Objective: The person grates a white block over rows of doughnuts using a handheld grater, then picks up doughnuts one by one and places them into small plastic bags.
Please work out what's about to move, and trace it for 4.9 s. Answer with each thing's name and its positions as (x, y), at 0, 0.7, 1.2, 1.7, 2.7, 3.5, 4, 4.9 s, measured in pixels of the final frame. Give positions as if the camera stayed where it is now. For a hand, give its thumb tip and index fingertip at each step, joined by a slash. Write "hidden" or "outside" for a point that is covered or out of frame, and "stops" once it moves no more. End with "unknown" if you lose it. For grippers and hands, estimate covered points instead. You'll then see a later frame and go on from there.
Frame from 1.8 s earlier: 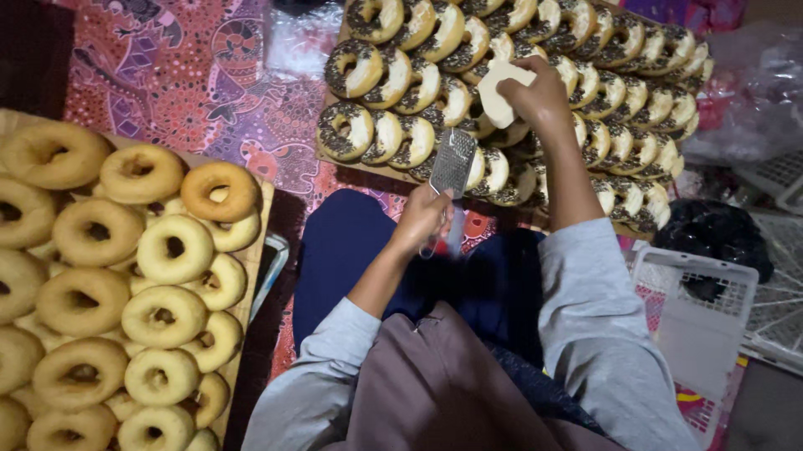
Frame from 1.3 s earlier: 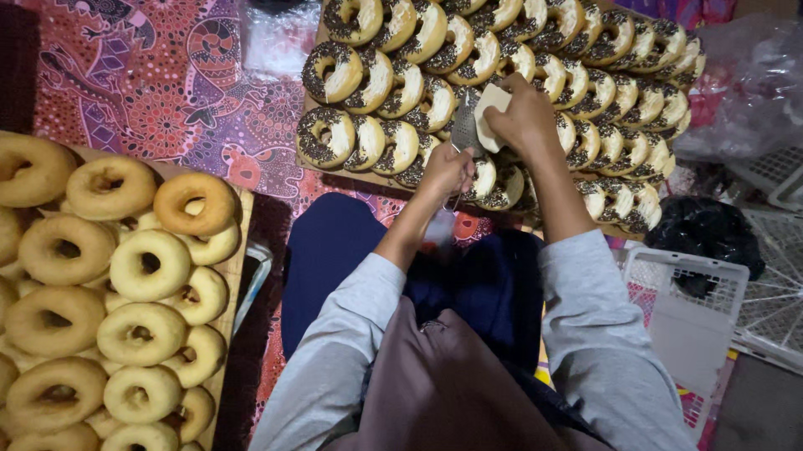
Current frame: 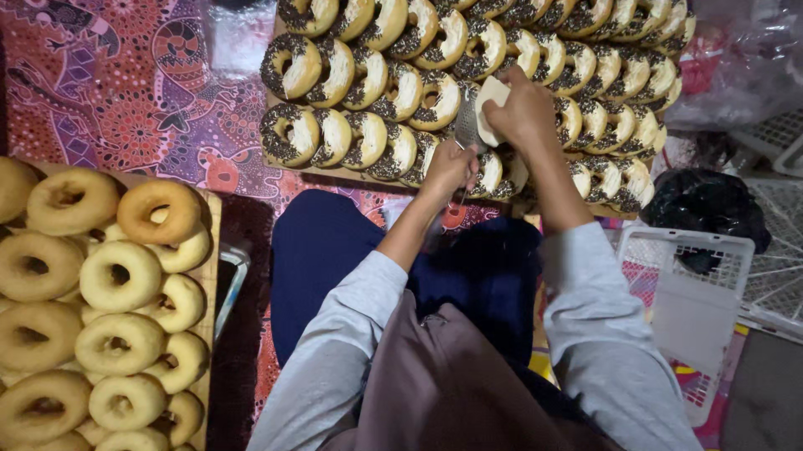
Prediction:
metal handheld grater: (467, 123) (473, 167) (496, 132) (498, 179) (523, 137) (552, 138) (548, 133) (576, 137)
white block of cheese: (493, 109) (528, 101) (524, 111) (526, 106) (546, 114) (596, 125) (572, 115) (615, 128)
left hand: (478, 147)/(472, 164) (472, 191)/(470, 207) (506, 155)/(504, 170) (490, 204)/(485, 216) (532, 156)/(525, 168) (554, 158)/(546, 174) (555, 156)/(547, 169) (575, 157)/(574, 167)
right hand: (488, 105)/(502, 81) (527, 94)/(540, 67) (520, 107)/(537, 83) (526, 101)/(540, 77) (545, 106)/(561, 87) (595, 119)/(610, 95) (569, 109)/(588, 92) (615, 122)/(631, 99)

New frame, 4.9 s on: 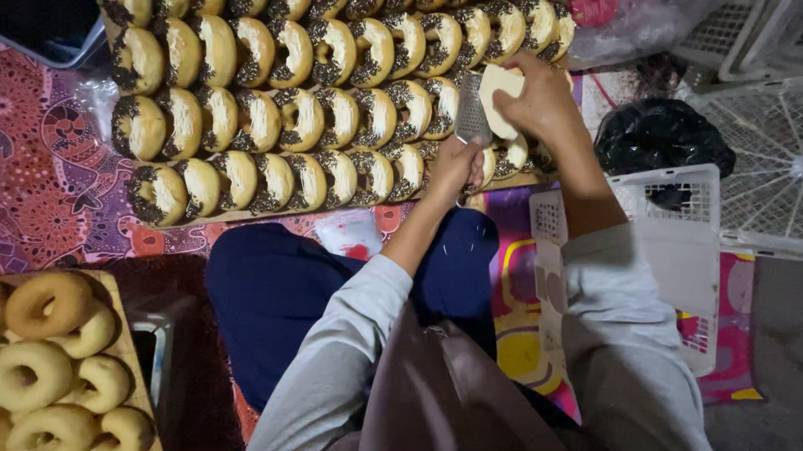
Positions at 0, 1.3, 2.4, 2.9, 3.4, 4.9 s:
metal handheld grater: (472, 118) (500, 105) (511, 116) (514, 103) (517, 155) (505, 159)
white block of cheese: (502, 100) (533, 90) (553, 75) (537, 80) (549, 68) (577, 55)
left hand: (477, 139)/(481, 149) (508, 127)/(504, 148) (514, 141)/(510, 161) (524, 125)/(526, 136) (516, 181)/(513, 195) (503, 192)/(502, 209)
right hand: (497, 95)/(508, 64) (530, 82)/(540, 54) (552, 67)/(561, 41) (533, 72)/(544, 53) (550, 58)/(558, 36) (580, 46)/(576, 32)

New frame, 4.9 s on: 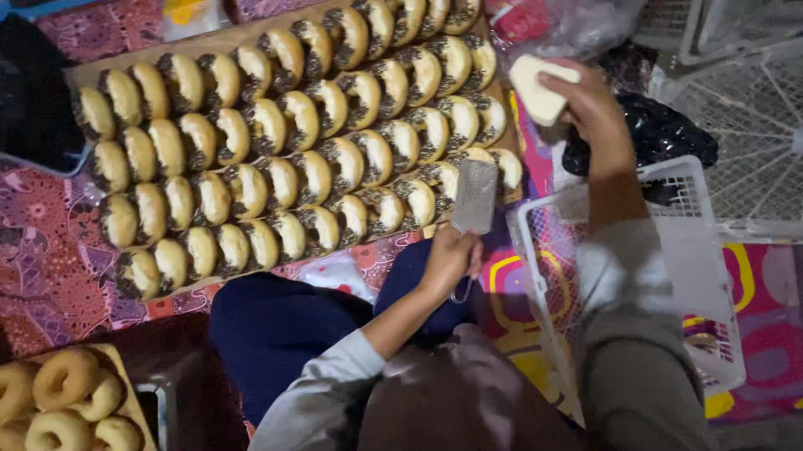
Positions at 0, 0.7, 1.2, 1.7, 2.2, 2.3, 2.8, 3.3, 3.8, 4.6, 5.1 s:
metal handheld grater: (473, 202) (123, 218) (137, 191) (150, 222) (146, 196) (153, 186) (168, 199) (179, 192) (198, 172) (230, 163) (232, 170)
white block of cheese: (541, 88) (155, 169) (129, 175) (143, 163) (134, 167) (142, 167) (169, 153) (158, 143) (201, 144) (218, 135) (244, 129)
left hand: (475, 234)/(475, 252) (145, 240)/(157, 245) (161, 201)/(169, 214) (169, 238)/(179, 253) (163, 208)/(173, 217) (174, 195)/(184, 205) (188, 212)/(192, 219) (199, 210)/(207, 228) (218, 182)/(221, 199) (247, 179)/(253, 192) (249, 187)/(252, 198)
right hand: (540, 80)/(538, 65) (144, 174)/(140, 135) (113, 176)/(111, 149) (129, 162)/(129, 136) (116, 168)/(122, 139) (126, 167)/(126, 138) (156, 150)/(159, 127) (137, 144)/(143, 114) (186, 141)/(190, 117) (202, 135)/(206, 107) (233, 126)/(236, 101)

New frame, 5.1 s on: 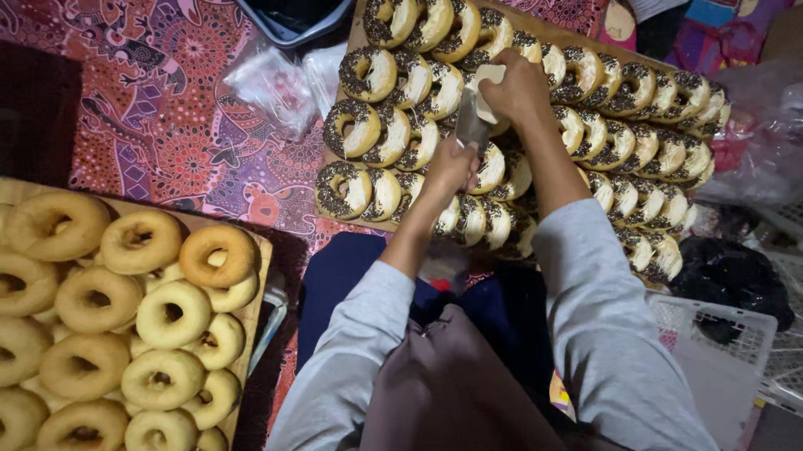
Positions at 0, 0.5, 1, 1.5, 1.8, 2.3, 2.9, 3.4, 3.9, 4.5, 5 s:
metal handheld grater: (470, 123) (474, 151) (499, 117) (492, 172) (503, 158) (532, 122) (524, 177) (563, 132) (553, 162) (585, 143) (578, 137)
white block of cheese: (488, 91) (526, 91) (522, 108) (532, 96) (562, 105) (559, 115) (592, 109) (592, 130) (573, 117) (624, 140) (592, 127)
left hand: (474, 144)/(472, 155) (473, 173)/(468, 188) (509, 137)/(501, 153) (491, 195)/(486, 213) (503, 181)/(497, 203) (538, 148)/(537, 159) (521, 202)/(515, 215) (565, 151)/(559, 168) (550, 186)/(546, 200) (584, 161)/(576, 180) (583, 156)/(578, 171)
right hand: (487, 85)/(497, 64) (528, 87)/(537, 63) (522, 102)/(531, 84) (531, 91)/(540, 74) (564, 99)/(576, 78) (555, 110)/(568, 92) (592, 104)/(607, 86) (590, 121)/(607, 105) (575, 109)/(591, 93) (626, 133)/(639, 116) (595, 120)/(611, 106)

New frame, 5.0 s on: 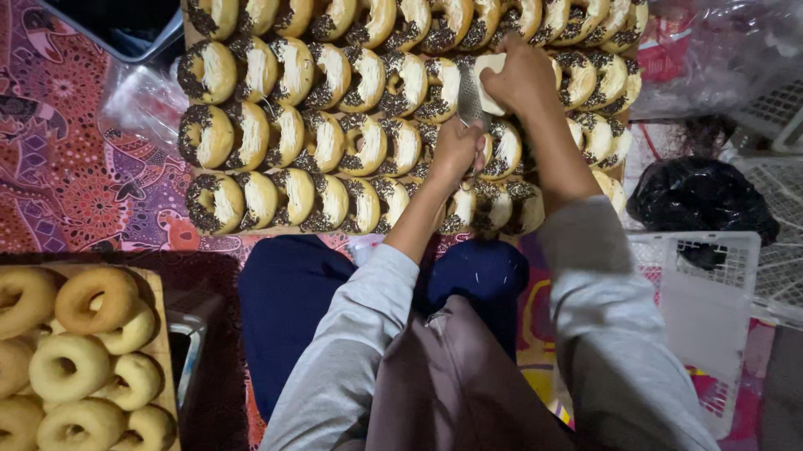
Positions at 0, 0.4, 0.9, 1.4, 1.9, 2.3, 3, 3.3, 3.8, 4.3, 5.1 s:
metal handheld grater: (469, 100) (470, 156) (501, 102) (501, 124) (526, 122) (538, 100) (540, 155) (568, 114) (563, 111) (555, 155) (586, 110)
white block of cheese: (491, 83) (523, 67) (532, 98) (523, 84) (578, 95) (563, 95) (603, 80) (611, 109) (582, 94) (628, 86) (607, 97)
left hand: (482, 120)/(480, 138) (470, 185)/(472, 190) (512, 120)/(506, 145) (504, 150)/(503, 167) (524, 149)/(521, 169) (548, 123)/(540, 138) (537, 181)/(532, 197) (572, 135)/(566, 162) (568, 136)/(562, 153) (554, 181)/(546, 205) (590, 132)/(591, 139)
right hand: (489, 75)/(504, 53) (520, 60)/(534, 41) (529, 90)/(545, 69) (520, 76)/(536, 57) (577, 86)/(597, 62) (561, 86)/(580, 64) (601, 71)/(620, 49) (611, 99)/(627, 78) (583, 84)/(601, 66) (628, 78)/(643, 65) (608, 85)/(626, 67)

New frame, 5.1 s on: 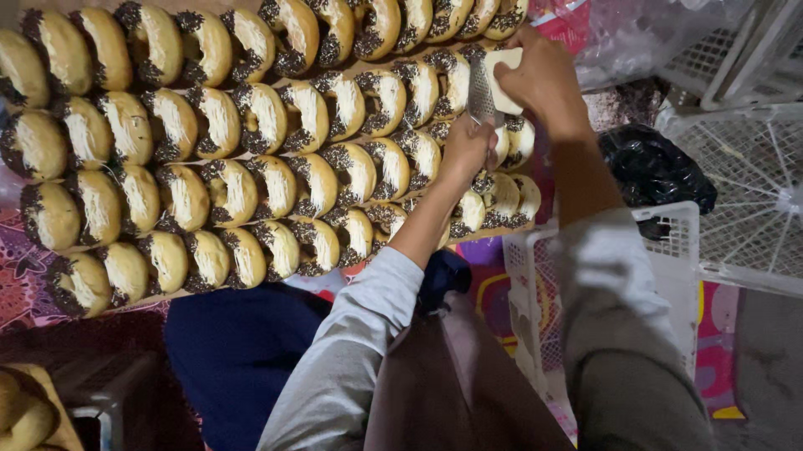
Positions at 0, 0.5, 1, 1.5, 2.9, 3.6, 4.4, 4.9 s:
metal handheld grater: (482, 98) (477, 153) (501, 74) (493, 78) (37, 122) (47, 121) (59, 88) (94, 92)
white block of cheese: (503, 79) (524, 54) (533, 78) (511, 63) (21, 89) (62, 81) (78, 61) (113, 48)
left hand: (491, 120)/(494, 126) (476, 184)/(476, 191) (513, 103)/(515, 125) (507, 102)/(507, 125) (71, 147)/(88, 155) (88, 133)/(100, 150) (99, 112)/(114, 120) (133, 113)/(147, 134)
right hand: (500, 67)/(515, 43) (519, 43)/(530, 27) (529, 68)/(543, 49) (509, 53)/(521, 36) outside (31, 72)/(33, 31) (50, 56)/(55, 18) (92, 40)/(102, 5)

